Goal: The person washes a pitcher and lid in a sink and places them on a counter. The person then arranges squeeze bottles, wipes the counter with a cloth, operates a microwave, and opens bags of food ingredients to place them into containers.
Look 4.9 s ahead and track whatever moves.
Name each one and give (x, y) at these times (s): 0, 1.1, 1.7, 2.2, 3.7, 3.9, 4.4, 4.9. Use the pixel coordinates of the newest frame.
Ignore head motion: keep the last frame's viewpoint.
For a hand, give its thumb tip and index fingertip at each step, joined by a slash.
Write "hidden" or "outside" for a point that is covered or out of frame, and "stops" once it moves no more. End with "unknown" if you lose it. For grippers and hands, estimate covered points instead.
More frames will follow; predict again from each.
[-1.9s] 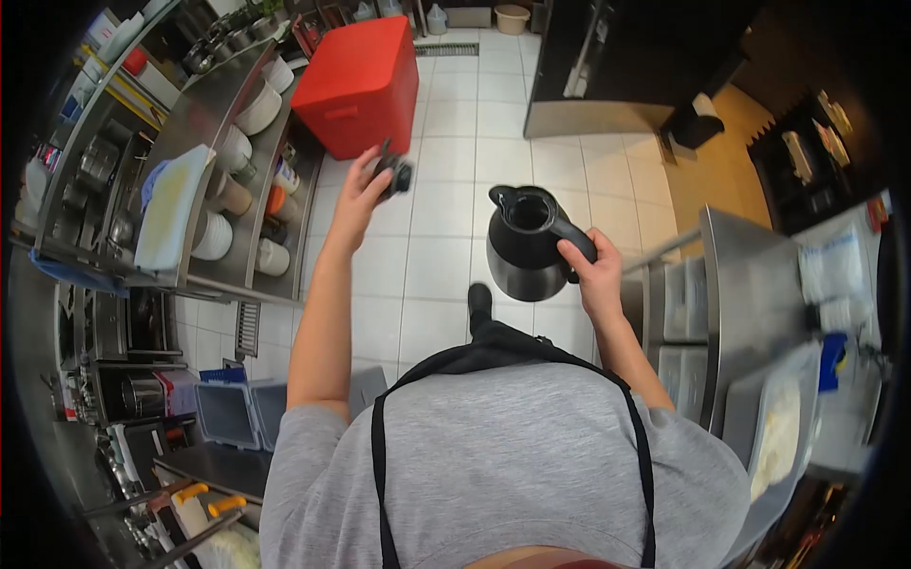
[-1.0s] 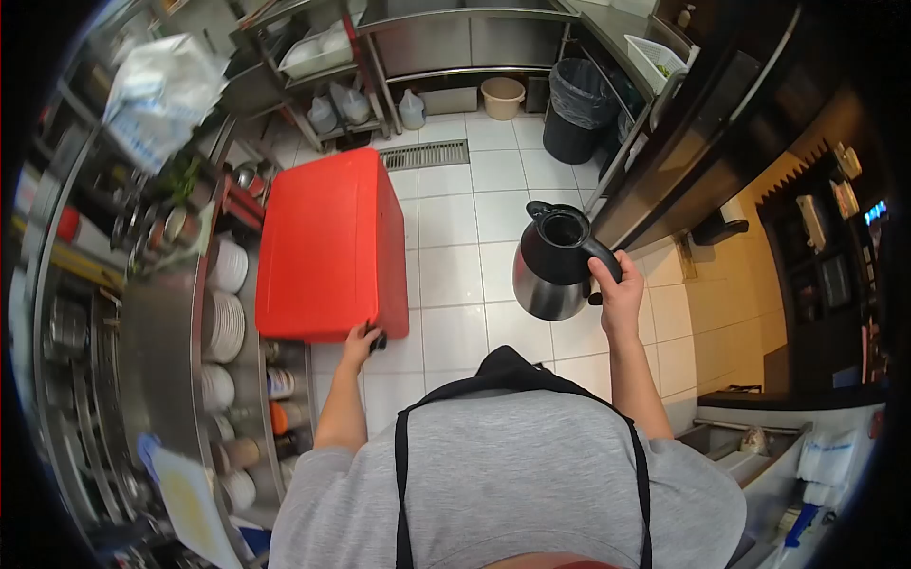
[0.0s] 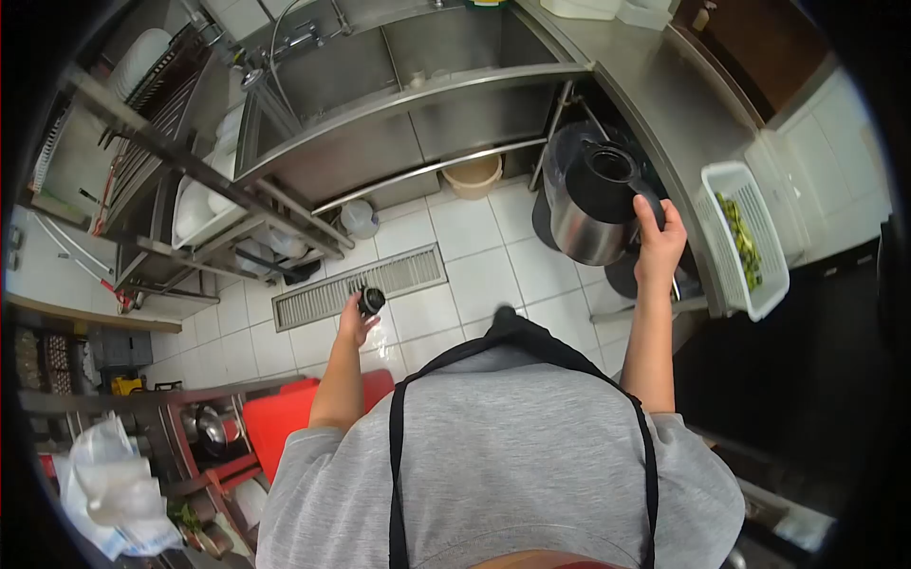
steel pitcher with black top: (596, 202) (494, 70) (486, 77) (504, 49) (474, 52) stops
round black pitcher lid: (370, 300) (378, 47) (382, 56) hidden (402, 50) (407, 49) (436, 45) (451, 37)
left hand: (356, 293)/(364, 293) (363, 44)/(374, 42) (366, 54)/(377, 55) unknown
right hand: (638, 195)/(643, 213) (472, 54)/(482, 54) (468, 70)/(474, 67) (473, 66)/(473, 65) outside outside (444, 16)/(442, 19) (443, 29)/(449, 33)

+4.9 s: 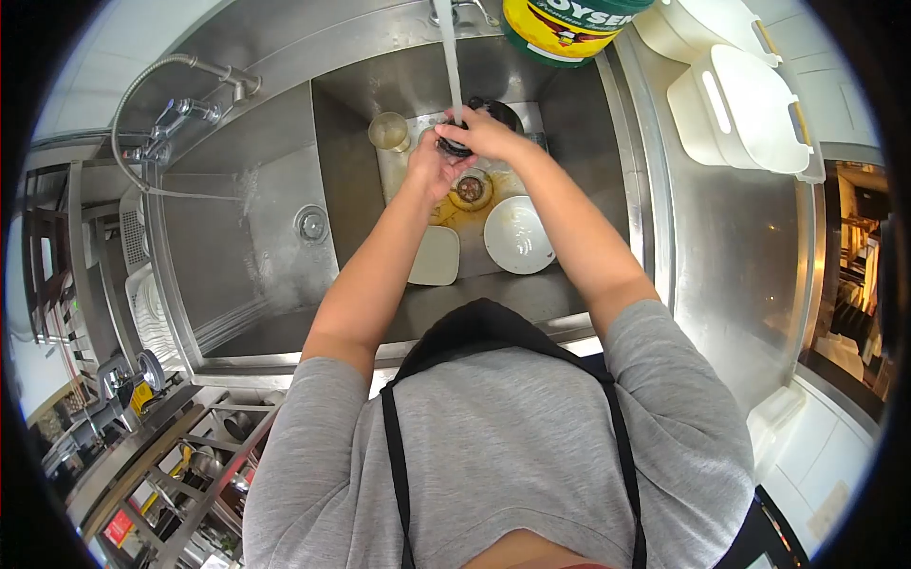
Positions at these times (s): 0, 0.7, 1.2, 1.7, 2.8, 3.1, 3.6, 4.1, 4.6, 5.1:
round black pitcher lid: (454, 141) (457, 140) (459, 148) (457, 144) (450, 131) (455, 139) (451, 135) (454, 134) (450, 136) (459, 161)
left hand: (439, 127)/(454, 126) (435, 127)/(448, 127) (448, 134)/(453, 129) (452, 147)/(440, 129) (447, 133)/(433, 114) (454, 144)/(443, 124) (449, 142)/(433, 120) (450, 139)/(432, 115) (458, 125)/(440, 117) (471, 160)/(449, 142)
right hand: (438, 129)/(453, 116) (454, 130)/(468, 123) (471, 97)/(469, 121) (482, 109)/(463, 128) (482, 100)/(456, 114) (483, 108)/(460, 123) (481, 104)/(453, 118) (483, 105)/(459, 117) (472, 105)/(450, 117) (499, 147)/(522, 145)

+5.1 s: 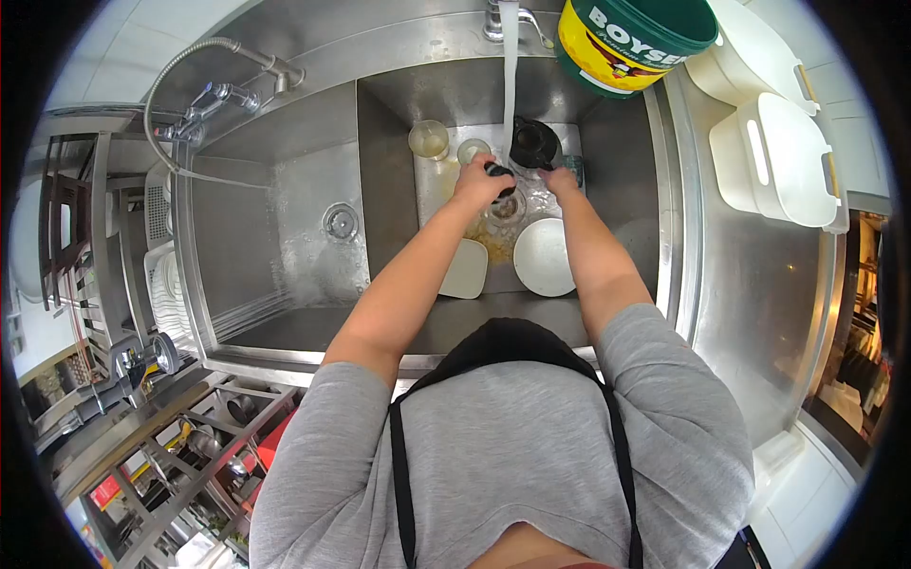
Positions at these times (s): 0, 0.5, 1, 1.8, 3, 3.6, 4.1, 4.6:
steel pitcher with black top: (532, 147) (526, 198) (510, 182) (506, 176) (514, 200) (507, 217) (505, 206) (500, 168)
round black pitcher lid: (500, 181) (459, 216) (432, 187) (397, 151) (429, 284) (428, 280) (463, 249) (514, 214)
left hand: (513, 181)/(491, 160) (473, 209)/(455, 198) (438, 184)/(415, 173) (391, 143)/(381, 141) (435, 284)/(423, 267) (428, 275)/(422, 262) (457, 247)/(467, 231) (511, 216)/(516, 185)
right hand: (538, 168)/(560, 168) (533, 183)/(546, 181) (527, 168)/(542, 169) (524, 162)/(535, 169) (469, 196)/(475, 178) (505, 180)/(522, 191) (520, 195)/(530, 206) (525, 196)/(510, 186)

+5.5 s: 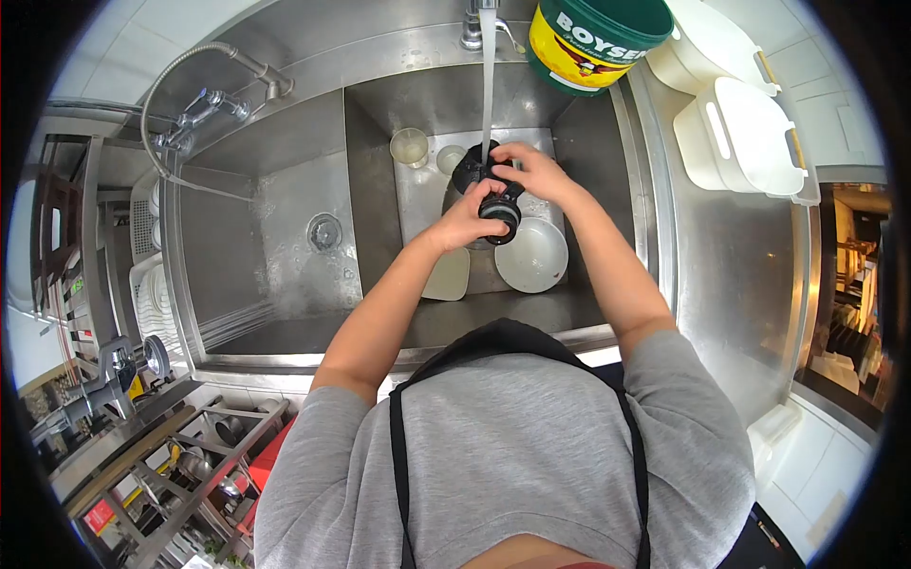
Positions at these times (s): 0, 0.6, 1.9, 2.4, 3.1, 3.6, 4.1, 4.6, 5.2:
steel pitcher with black top: (478, 175) (473, 169) (475, 182) (469, 166) (484, 204) (468, 190) stops
round black pitcher lid: (498, 219) (496, 215) (429, 237) (502, 232) (497, 175) (493, 171) stops
left hand: (501, 229)/(504, 193) (499, 228)/(501, 187) (436, 248)/(428, 210) (503, 248)/(504, 207) (494, 163)/(488, 160) (496, 161)/(491, 157) (477, 142)/(475, 150) (469, 145)/(471, 150) (479, 145)/(477, 152)
right hand: (504, 155)/(503, 144) (458, 162)/(484, 165) (472, 172)/(479, 165) (470, 167)/(478, 158) (487, 175)/(493, 151) (487, 170)/(495, 141) (504, 138)/(489, 150) stops

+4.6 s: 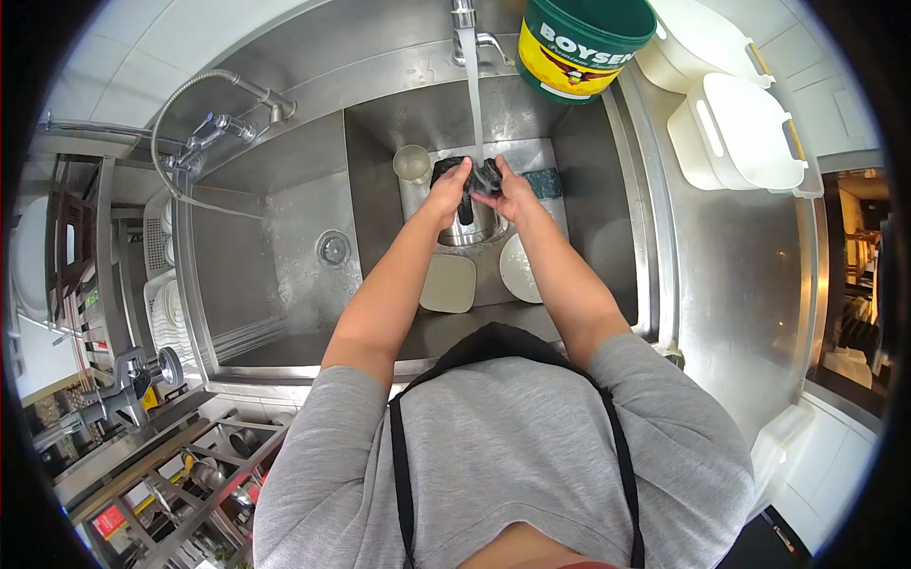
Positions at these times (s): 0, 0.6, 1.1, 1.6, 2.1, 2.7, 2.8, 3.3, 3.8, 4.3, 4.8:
steel pitcher with black top: (464, 208) (467, 209) (467, 209) (466, 207) (465, 205) (465, 215) (467, 214) (470, 208) (478, 221) (492, 231) (499, 193)
round black pitcher lid: (485, 178) (487, 180) (486, 178) (482, 176) (481, 175) (477, 188) (478, 188) (482, 193) (492, 215) (420, 176) (315, 100)
chrome faucet lever: (497, 47) (497, 47) (497, 47) (497, 47) (497, 47) (497, 47) (497, 47) (488, 36) (494, 27) stops
left hand: (466, 159)/(469, 164) (474, 159)/(474, 166) (473, 158)/(471, 165) (470, 153)/(469, 162) (470, 152)/(470, 162) (491, 186)/(471, 175) (494, 187)/(475, 175) (496, 195)/(480, 178) (501, 220)/(492, 197) (430, 187)/(419, 152) (330, 90)/(301, 91)
right hand: (499, 154)/(482, 165) (498, 155)/(484, 167) (498, 153)/(482, 166) (495, 149)/(480, 161) (493, 149)/(479, 160) (503, 87)/(511, 91) (506, 71)/(508, 71) (504, 14)/(497, 17) (527, 190)/(484, 214) (505, 204)/(497, 229) (516, 201)/(521, 212)

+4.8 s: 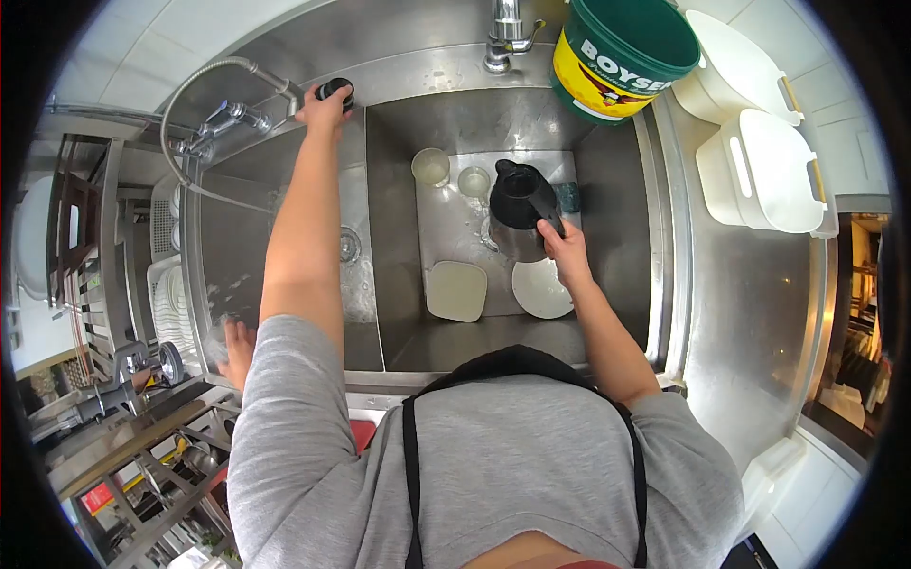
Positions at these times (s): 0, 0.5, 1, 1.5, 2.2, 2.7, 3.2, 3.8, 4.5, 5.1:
steel pitcher with black top: (522, 212) (528, 207) (530, 189) (602, 195) (642, 181) (607, 205) (661, 285) (611, 263) (580, 269) (511, 267)
round black pitcher lid: (336, 95) (327, 79) (374, 75) (426, 181) (431, 187) (467, 212) (497, 221) (436, 200) (368, 80) (331, 106)
left hand: (353, 86)/(322, 85) (343, 83)/(315, 68) (394, 76)/(359, 63) (435, 189)/(416, 167) (437, 190)/(422, 171) (454, 201)/(457, 193) (491, 206)/(494, 198) (416, 175)/(430, 184) (365, 74)/(343, 84) (99, 478)/(98, 492)
right hand: (539, 222)/(543, 233) (562, 205)/(560, 210) (544, 188)/(547, 184) (536, 197)/(554, 172) (588, 192)/(601, 163) (672, 241)/(672, 229) (786, 294)/(736, 287) (690, 219)/(673, 242) (616, 248)/(626, 275) (540, 241)/(555, 259)

